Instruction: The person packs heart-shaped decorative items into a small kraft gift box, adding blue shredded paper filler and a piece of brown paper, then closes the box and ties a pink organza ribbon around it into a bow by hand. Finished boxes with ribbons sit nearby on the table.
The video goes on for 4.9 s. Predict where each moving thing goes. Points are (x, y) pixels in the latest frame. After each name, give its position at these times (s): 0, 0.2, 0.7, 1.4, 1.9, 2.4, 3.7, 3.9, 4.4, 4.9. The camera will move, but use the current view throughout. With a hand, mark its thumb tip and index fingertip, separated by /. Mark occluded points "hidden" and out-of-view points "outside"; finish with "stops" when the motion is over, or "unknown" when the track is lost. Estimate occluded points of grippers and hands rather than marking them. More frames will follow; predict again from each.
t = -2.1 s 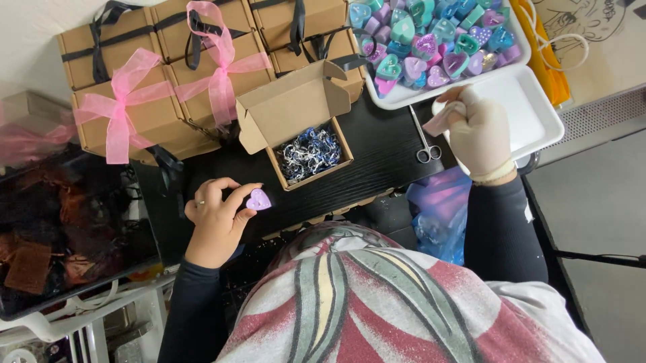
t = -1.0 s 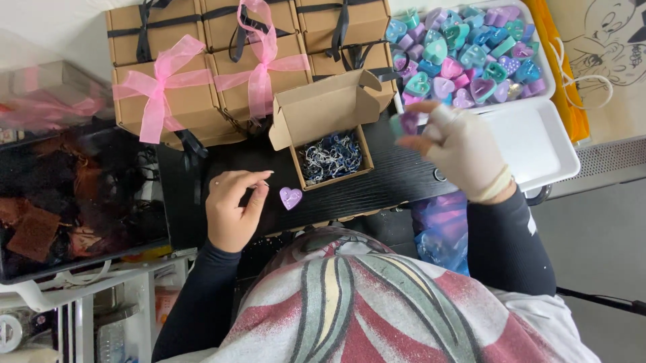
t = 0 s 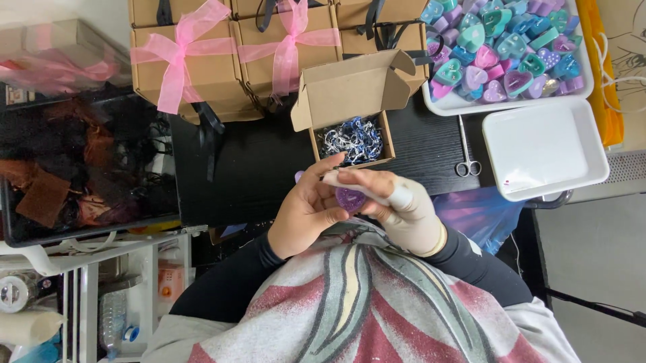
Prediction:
dark purple heart with teal base: (350, 199) (346, 200) (344, 198) (352, 211) (378, 206) (360, 195) (252, 181) (261, 190) (296, 186) (296, 186)
white stained wipe: (341, 180) (364, 187) (354, 181) (375, 181) (388, 224) (388, 221) (521, 148) stops
left hand: (346, 214)/(340, 156) (346, 221)/(334, 155) (350, 223)/(338, 159) (365, 233)/(363, 195) (385, 230)/(387, 182) (370, 215)/(366, 173) (265, 195)/(252, 167) (268, 205)/(262, 177) (259, 212)/(251, 180) (71, 163)/(62, 147)
right hand: (362, 209)/(351, 182) (359, 205)/(356, 174) (354, 205)/(360, 190) (404, 173)/(387, 139) (401, 210)/(361, 193) (390, 197)/(354, 182) (398, 205)/(396, 192) (372, 216)/(368, 210) (311, 218)/(305, 218) (217, 233)/(201, 233)

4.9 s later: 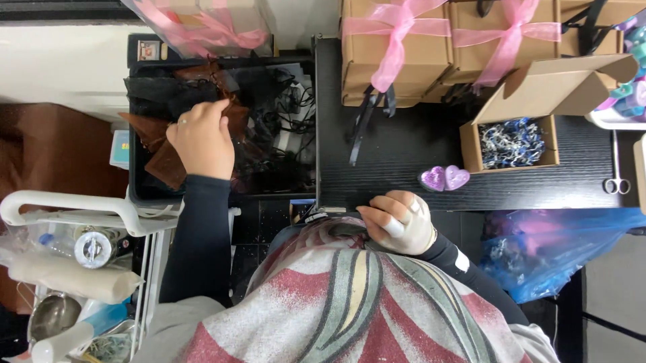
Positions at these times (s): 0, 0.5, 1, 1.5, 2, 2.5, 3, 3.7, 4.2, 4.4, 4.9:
dark purple heart with teal base: (433, 178) (433, 178) (433, 178) (433, 178) (433, 178) (433, 178) (433, 178) (433, 178) (433, 178) (433, 178) (446, 183)
brown organza pouch: hidden hidden hidden hidden hidden (234, 94) (331, 168) (461, 191) (465, 211) (453, 204) (405, 176)
left hand: (227, 118)/(225, 102) (236, 102)/(236, 96) (193, 91)/(184, 71) (231, 114)/(236, 105) (231, 115)/(233, 93) (221, 83)/(211, 81) (318, 173)/(306, 153) (459, 206)/(455, 164) (479, 227)/(485, 178) (461, 235)/(473, 189) (402, 193)/(413, 155)
right hand: (367, 211)/(364, 208) (357, 191)/(356, 187) (354, 192)/(352, 188) (351, 195)/(349, 192) (350, 196)/(348, 192) (351, 197)/(350, 193) (374, 208)/(378, 199) (463, 209)/(494, 217) (465, 237)/(485, 228) (473, 231)/(494, 216) (451, 193)/(436, 175)

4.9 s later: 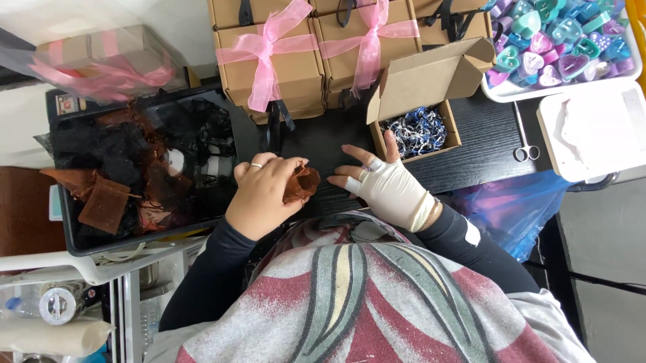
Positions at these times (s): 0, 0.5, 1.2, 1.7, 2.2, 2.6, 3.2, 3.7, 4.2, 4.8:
dark purple heart with teal base: (355, 181) (360, 185) (337, 194) (326, 195) (316, 196) (319, 196) (330, 198) (330, 193) (335, 194) (408, 170)
brown organza pouch: (302, 185) (329, 186) (323, 194) (321, 188) (323, 190) (330, 185) (332, 189) (333, 189) (337, 189) (412, 163)
left hand: (304, 201)/(303, 163) (340, 207)/(331, 164) (334, 208)/(328, 179) (332, 199)/(329, 162) (323, 163)/(327, 161) (327, 162)/(326, 158) (311, 152)/(311, 149) (326, 176)/(296, 142) (337, 209)/(330, 178) (370, 196)/(359, 162)
right hand: (354, 190)/(332, 177) (347, 211)/(355, 171) (334, 219)/(332, 177) (327, 200)/(315, 173) (333, 192)/(327, 174) (340, 201)/(353, 175) (363, 198)/(366, 182) (367, 194)/(375, 189) (342, 199)/(352, 180) (419, 159)/(436, 150)

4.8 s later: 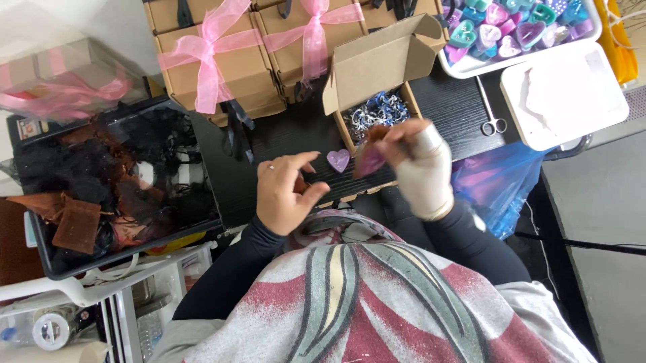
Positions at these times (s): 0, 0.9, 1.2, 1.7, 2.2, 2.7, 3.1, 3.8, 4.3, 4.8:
light lavender heart: (338, 160) (338, 160) (338, 160) (338, 160) hidden hidden hidden (329, 161) (345, 194) (358, 186)
dark purple heart with teal base: (371, 159) (364, 122) (365, 123) (361, 120) (360, 123) (364, 132) stops
brown organza pouch: (371, 152) (358, 118) (358, 119) (355, 117) (356, 119) (361, 128) stops
brown organza pouch: (301, 185) (294, 173) (295, 174) (299, 174) hidden hidden hidden hidden hidden (301, 172)
open kraft box with blue shredded filler: (378, 116) (378, 116) (378, 116) (378, 116) (378, 116) (373, 130) (376, 130) stops
left hand: (332, 190)/(317, 157) (315, 164)/(310, 150) (316, 165)/(312, 152) (319, 166)/(316, 154) (350, 148)/(346, 124) (369, 173)/(342, 145) (359, 175)/(346, 144) (342, 186)/(322, 150) (349, 210)/(348, 175) (302, 165)/(309, 138)
right hand: (378, 148)/(393, 137) (370, 114)/(359, 111) (372, 117)/(357, 114) (365, 121)/(357, 107) (364, 129)/(356, 112) (365, 143)/(368, 126) (364, 142)/(367, 126) (379, 152)/(387, 144) (356, 209)/(354, 153) (360, 211)/(350, 156)

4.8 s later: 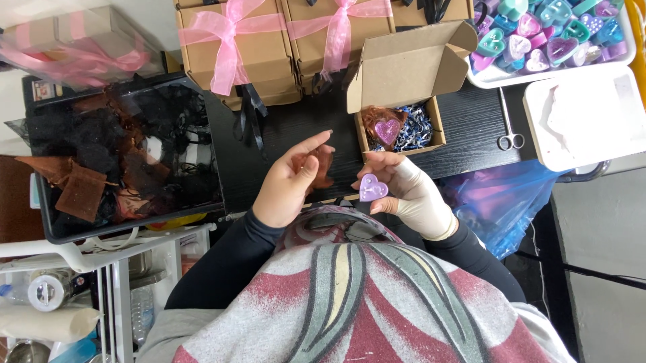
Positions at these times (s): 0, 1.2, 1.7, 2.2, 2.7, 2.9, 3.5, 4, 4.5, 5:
light lavender heart: (372, 188) (373, 170) (375, 164) (358, 181) (378, 172) (378, 168) (353, 181) (347, 188) (330, 187) (320, 185)
brown organza pouch: (316, 168) (325, 165) (340, 181) (333, 193) (334, 203) (339, 194) (330, 194) (325, 185) (320, 190) (322, 180)
left hand: (318, 161)/(327, 134) (316, 165)/(321, 152) (304, 169)/(326, 166) (348, 230)/(338, 145) (319, 234)/(335, 151) (333, 209)/(331, 147) (346, 233)/(334, 140) (334, 206)/(332, 141) (339, 209)/(330, 145) (332, 184)/(330, 137)
right hand: (373, 212)/(368, 156) (367, 187)/(374, 145) (367, 187)/(387, 133) (351, 208)/(371, 156) (388, 188)/(394, 132) (388, 183)/(393, 134) (350, 203)/(364, 150) (341, 216)/(353, 169) (327, 213)/(343, 185) (325, 188)/(326, 177)

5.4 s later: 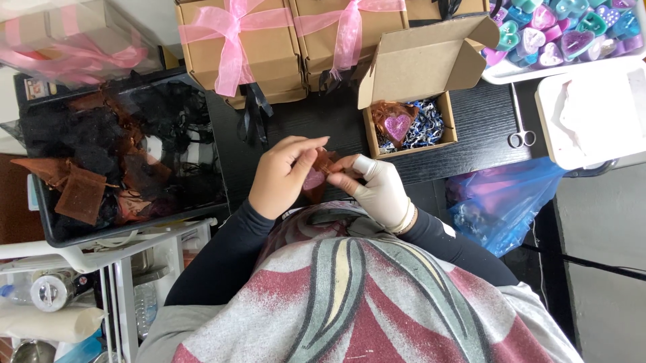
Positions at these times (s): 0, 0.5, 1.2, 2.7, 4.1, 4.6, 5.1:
light lavender heart: (313, 179) (306, 174) (321, 180) (434, 139) (425, 143) stops
dark purple heart with teal base: (397, 126) (397, 126) (397, 126) hidden (414, 140) (418, 141) (415, 136)
brown organza pouch: (392, 120) (392, 120) (392, 120) hidden (417, 137) (420, 139) (416, 131)
brown organza pouch: (318, 173) (309, 174) (323, 174) (438, 133) (430, 142) (429, 139) (425, 137)
open kraft box with blue shredded filler: (409, 123) (409, 123) (409, 123) (432, 132) (428, 136) (425, 138) (423, 138)
left hand: (320, 157)/(325, 141) (289, 129)/(291, 113) (305, 157)/(294, 128) (405, 158)/(415, 123) (395, 158)/(403, 132) (396, 161)/(406, 132) (389, 152)/(385, 136)
right hand: (332, 181)/(333, 170) (342, 193)/(350, 185) (329, 173)/(337, 161) (442, 133)/(441, 116) (429, 151)/(457, 129) (416, 162)/(441, 123) (411, 154)/(432, 119)

